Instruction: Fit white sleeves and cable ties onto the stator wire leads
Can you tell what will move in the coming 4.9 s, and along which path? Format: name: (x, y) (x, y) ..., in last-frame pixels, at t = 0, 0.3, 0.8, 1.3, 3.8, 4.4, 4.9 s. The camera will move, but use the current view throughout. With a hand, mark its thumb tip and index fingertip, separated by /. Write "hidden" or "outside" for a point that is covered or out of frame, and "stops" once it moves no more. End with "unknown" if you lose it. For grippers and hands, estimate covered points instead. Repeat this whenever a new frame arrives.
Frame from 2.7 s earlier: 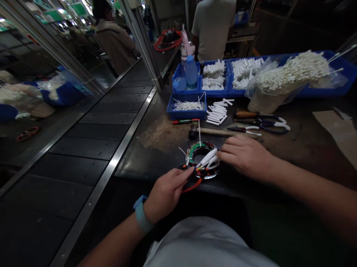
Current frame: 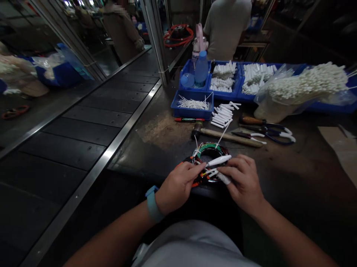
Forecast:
white cable tie: hidden hidden hidden hidden hidden (230, 209) (212, 159)
left hand: (194, 175)/(207, 164) (195, 180)/(213, 168) (197, 179)/(211, 167) (194, 183)/(197, 154) (213, 175)/(218, 165) stops

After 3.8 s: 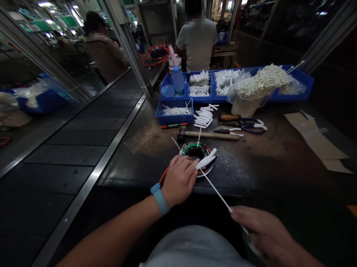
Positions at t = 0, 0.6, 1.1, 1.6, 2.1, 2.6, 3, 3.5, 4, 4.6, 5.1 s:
white cable tie: hidden (213, 198) (193, 157) (200, 175) (201, 174) (199, 172) (201, 174) (199, 169) (197, 166) (194, 163) (191, 157)
left hand: (196, 172)/(201, 162) (197, 172)/(201, 162) (196, 172)/(200, 161) (195, 173)/(204, 166) (196, 173)/(204, 166) (195, 174)/(203, 167) (195, 173)/(204, 167) (193, 174)/(202, 162) (203, 181)/(197, 171) (200, 175)/(197, 172) (179, 169)/(186, 157)

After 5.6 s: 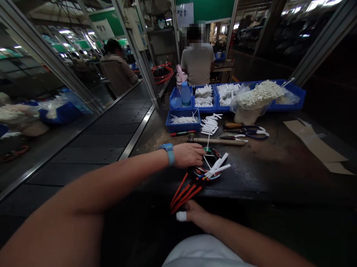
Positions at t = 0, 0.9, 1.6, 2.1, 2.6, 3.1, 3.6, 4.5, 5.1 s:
stator with white-sleeved leads and orange cables: (208, 163) (201, 151) (202, 151) (200, 152) stops
white cable tie: (207, 162) (204, 147) (203, 148) stops
white cable tie: hidden hidden hidden hidden (257, 77) (211, 172) (207, 186) (195, 175) (200, 167)
left hand: (195, 163)/(200, 169) (211, 164)/(210, 156) (204, 168)/(203, 157) (202, 165)/(203, 160) (200, 164)/(205, 163) (196, 162)/(200, 148) (188, 159)/(196, 151) (197, 160)/(199, 161) (198, 162)/(202, 164)
right hand: (174, 223)/(169, 202) (230, 158)/(217, 153) (245, 129)/(239, 123) (255, 81)/(259, 81) (261, 57)/(266, 62) (232, 199)/(219, 195) (227, 219)/(215, 207) (204, 197)/(194, 190) (200, 170)/(202, 168)

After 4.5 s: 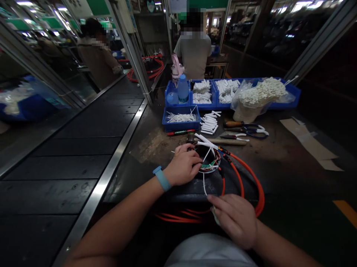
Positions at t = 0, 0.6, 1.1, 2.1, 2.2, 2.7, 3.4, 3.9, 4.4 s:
stator with white-sleeved leads and orange cables: (206, 157) (204, 158) (205, 157) (204, 156) (202, 156) (203, 159) (204, 157) (196, 155) (191, 155)
white cable tie: (207, 154) (207, 153) (208, 154) (206, 154) (205, 155) (206, 154) (206, 154) (196, 152) (189, 151)
white cable tie: (204, 184) (206, 172) (207, 171) (212, 170) (211, 172) (207, 177) (211, 161) (197, 161) (185, 160)
left hand: (202, 165)/(203, 165) (204, 167)/(208, 168) (203, 166)/(209, 166) (202, 176)/(207, 161) (202, 175)/(207, 165) (202, 176)/(206, 163) (214, 172)/(211, 163) (183, 177)/(182, 155) (155, 212)/(165, 189)
right hand: (216, 209)/(205, 203) (207, 176)/(208, 173) (207, 177)/(209, 173) (212, 176)/(210, 183) (212, 157)/(206, 161) (207, 173)/(202, 169) (240, 167)/(238, 157) (184, 194)/(181, 186) (169, 203)/(166, 193)

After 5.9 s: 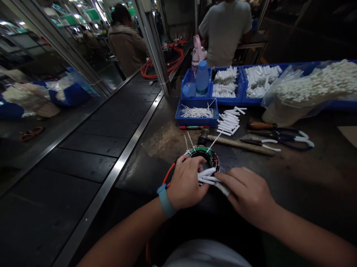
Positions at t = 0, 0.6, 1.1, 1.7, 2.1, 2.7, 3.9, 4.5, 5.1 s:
stator with white-sleeved leads and orange cables: (202, 165) (201, 163) (201, 162) (201, 163) (203, 165) (203, 164) (209, 166) stops
white cable tie: (190, 139) (191, 139) (191, 140) (191, 139) (191, 140) (192, 140) (207, 139) stops
white cable tie: (186, 142) (186, 142) (186, 143) (187, 142) (186, 143) (187, 142) (202, 140) stops
left hand: (207, 181)/(207, 164) (209, 183)/(211, 166) (213, 183)/(208, 173) (210, 186)/(210, 167) (211, 181)/(209, 169) (213, 175)/(207, 176) (215, 187)/(213, 181) (216, 195)/(213, 175) (214, 191)/(211, 176)
right hand: (225, 182)/(216, 178) (220, 165)/(213, 165) (219, 169)/(211, 175) (219, 174)/(215, 161) (226, 183)/(233, 183) (219, 169)/(211, 165) (238, 134)/(233, 135) (255, 135)/(251, 132) (232, 195)/(217, 192)

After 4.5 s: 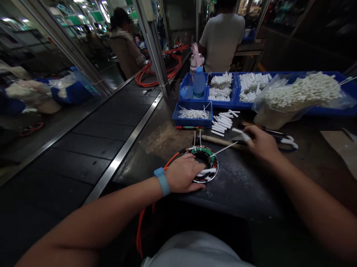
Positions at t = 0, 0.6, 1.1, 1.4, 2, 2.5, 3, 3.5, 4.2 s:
left hand: (205, 189)/(204, 171) (204, 185)/(202, 173) (206, 188)/(205, 172) (206, 184)/(204, 174) (207, 184)/(201, 177) (198, 178)/(193, 171) (201, 181)/(203, 173) (200, 180)/(201, 171) (203, 175)/(201, 171)
right hand: (244, 137)/(241, 133) (218, 187)/(205, 184) (211, 183)/(201, 178) (215, 174)/(204, 168) (216, 173)/(214, 176) (206, 175)/(206, 177) (224, 177)/(213, 176) (220, 170)/(213, 172) (213, 177)/(207, 178)

